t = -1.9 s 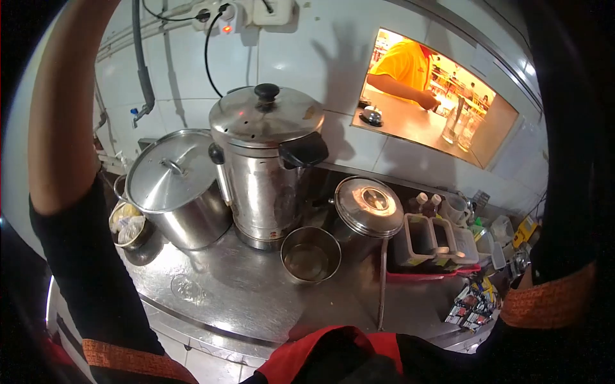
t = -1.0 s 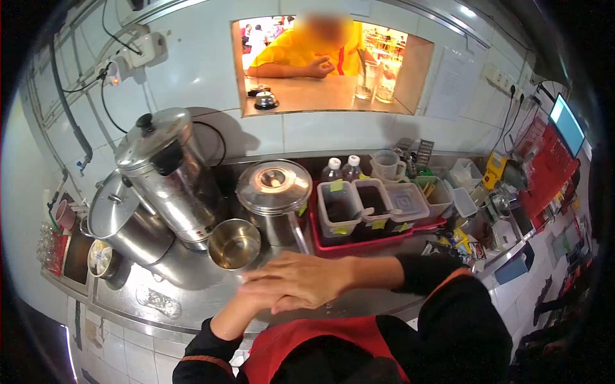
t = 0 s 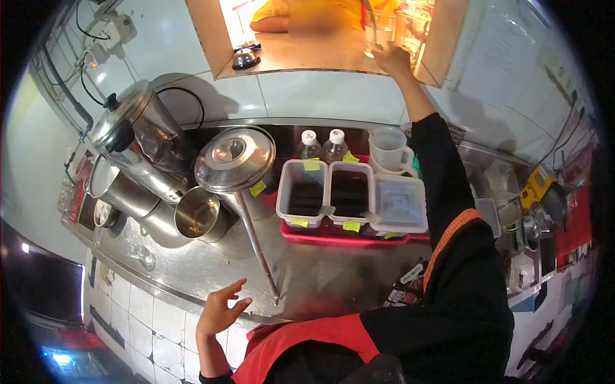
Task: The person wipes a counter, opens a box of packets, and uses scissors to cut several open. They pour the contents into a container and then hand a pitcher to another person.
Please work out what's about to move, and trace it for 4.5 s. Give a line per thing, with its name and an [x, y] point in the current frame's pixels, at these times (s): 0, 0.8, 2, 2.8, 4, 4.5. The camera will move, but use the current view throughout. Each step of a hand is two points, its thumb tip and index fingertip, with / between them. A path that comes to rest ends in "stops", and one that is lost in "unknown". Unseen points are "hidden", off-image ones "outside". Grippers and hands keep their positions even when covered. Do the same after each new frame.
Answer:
glass mug with utensils: [379, 35] [379, 35] [370, 35] [369, 42] [361, 44] [287, 143]
left hand: [252, 301]/[245, 281] [262, 271]/[257, 254] [265, 273]/[260, 259] [263, 276]/[258, 262] [252, 249]/[250, 234] [243, 181]/[233, 162]
right hand: [369, 52]/[387, 45] [357, 41]/[393, 36] [362, 41]/[397, 37] [358, 47]/[390, 40] [348, 59]/[371, 45] [289, 180]/[285, 132]

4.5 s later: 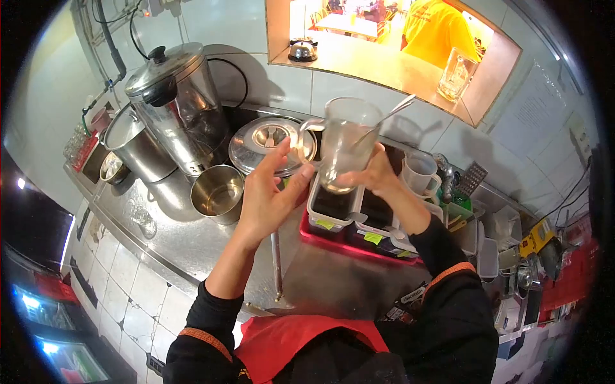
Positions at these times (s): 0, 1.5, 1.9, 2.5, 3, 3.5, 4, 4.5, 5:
glass mug with utensils: [346, 144] [135, 234] [151, 206] [143, 188] [149, 187] [149, 187] [149, 187] hidden hidden
clear glass mug: [456, 75] [458, 83] [447, 126] [216, 205] [176, 236] [164, 204] [161, 206] hidden hidden
strip of black sachets: [404, 307] [404, 307] [404, 307] [404, 307] [404, 307] [404, 307] [404, 307] [412, 321] [440, 347]
left hand: [303, 169]/[291, 148] [120, 247]/[125, 244] [135, 212]/[139, 210] [134, 187]/[130, 187] [154, 227]/[153, 236] [147, 207]/[149, 217] [159, 215]/[154, 211] [295, 354]/[300, 351] [400, 366]/[407, 342]
right hand: [341, 180]/[343, 133] [450, 91]/[468, 92] [429, 142]/[446, 109] [204, 249]/[210, 201] [192, 264]/[197, 223] [242, 286]/[251, 271] [274, 310]/[281, 296] [408, 320]/[418, 313] [448, 347]/[455, 342]

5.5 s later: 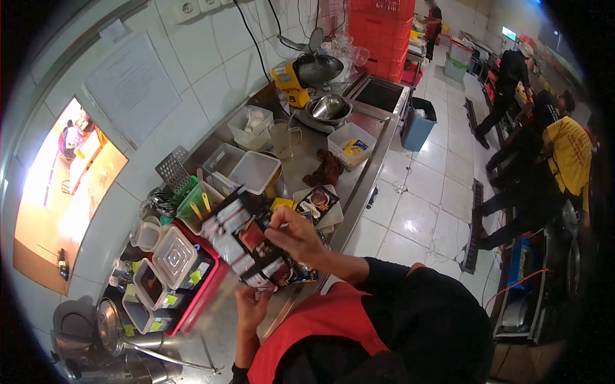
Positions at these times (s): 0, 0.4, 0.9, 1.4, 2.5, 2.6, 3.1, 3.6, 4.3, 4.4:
strip of black sachets: [248, 242] [225, 265] [269, 223] [280, 171] [281, 180] [290, 187] [281, 286] [246, 274] [247, 284] [248, 280]
left hand: [266, 288]/[264, 281] [220, 288]/[217, 274] [276, 246]/[275, 232] [295, 176]/[291, 175] [286, 182]/[279, 185] [292, 182]/[286, 184] [274, 287]/[266, 282] [230, 313]/[224, 310] [250, 280]/[247, 268] [249, 282]/[246, 271]
right hand: [268, 235]/[274, 229] [286, 234]/[292, 231] [324, 126]/[325, 115] outside [327, 30]/[326, 21] [323, 71]/[317, 61] [300, 265]/[271, 261] [256, 227]/[236, 218] [299, 209]/[294, 199] [299, 228]/[292, 210]

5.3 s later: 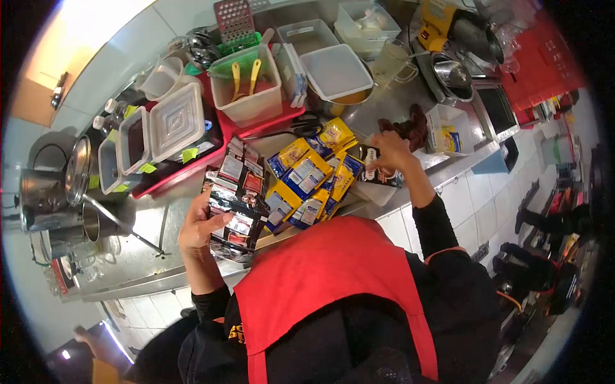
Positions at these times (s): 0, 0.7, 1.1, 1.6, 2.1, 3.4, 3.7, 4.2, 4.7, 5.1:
strip of black sachets: [236, 202] [234, 207] [240, 205] [244, 211] [244, 219] [273, 220] [281, 203] [211, 206] [211, 214] [226, 202]
single black sachet: [381, 168] hidden hidden [365, 168] stops
black-handled scissors: [298, 128] [289, 133] [344, 185] [302, 209] [301, 212] [279, 193] [297, 135] [314, 199] [297, 212] [296, 205]
left hand: [234, 216]/[237, 190] [220, 221]/[221, 208] [230, 212]/[230, 198] [238, 219]/[233, 200] [236, 232]/[230, 211] [260, 238]/[254, 196] [259, 259]/[261, 235] [213, 254]/[190, 212] [195, 237]/[182, 203] [207, 212]/[200, 181]
right hand: [372, 167]/[372, 141] [311, 137]/[313, 127] [351, 190]/[349, 173] [322, 220]/[320, 207] [320, 223]/[322, 207] [278, 214]/[278, 191] [297, 163]/[299, 147] [334, 214]/[322, 189] [316, 230]/[312, 207] [314, 227]/[309, 202]

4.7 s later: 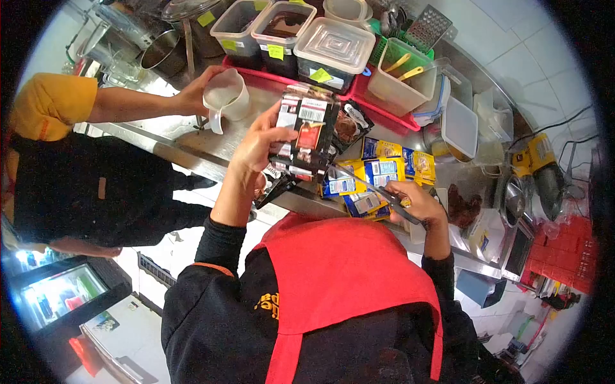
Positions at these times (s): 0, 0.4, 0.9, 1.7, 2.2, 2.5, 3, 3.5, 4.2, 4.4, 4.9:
strip of black sachets: [306, 134] [322, 137] stops
black-handled scissors: [381, 194] [380, 189] [381, 186] [368, 179] [368, 179] [368, 179] [368, 179] [368, 179] [370, 178] [369, 181] [365, 179]
translucent plastic pitcher: [226, 97] [226, 97] [226, 97] [226, 97] [216, 78] [250, 1] [350, 1] [347, 16] stops
small plastic measuring jug: [345, 9] [345, 9] [345, 9] [345, 9] [341, 1] outside outside outside [351, 9] stops
left hand: [296, 138]/[304, 102] [323, 129]/[331, 102] [325, 129]/[334, 107] [233, 121]/[215, 122] [224, 111]/[225, 106] [285, 26]/[291, 18] [379, 3]/[377, 11] [379, 38]/[362, 42] [311, 152]/[294, 136] [321, 144]/[305, 131] [307, 150]/[299, 136]
right hand: [387, 220]/[390, 200] [384, 216]/[387, 195] [384, 204]/[386, 195] [393, 134]/[393, 133] [347, 1]/outside outside outside outside [383, 197]/[392, 185] [379, 206]/[390, 191] [385, 202]/[387, 190]

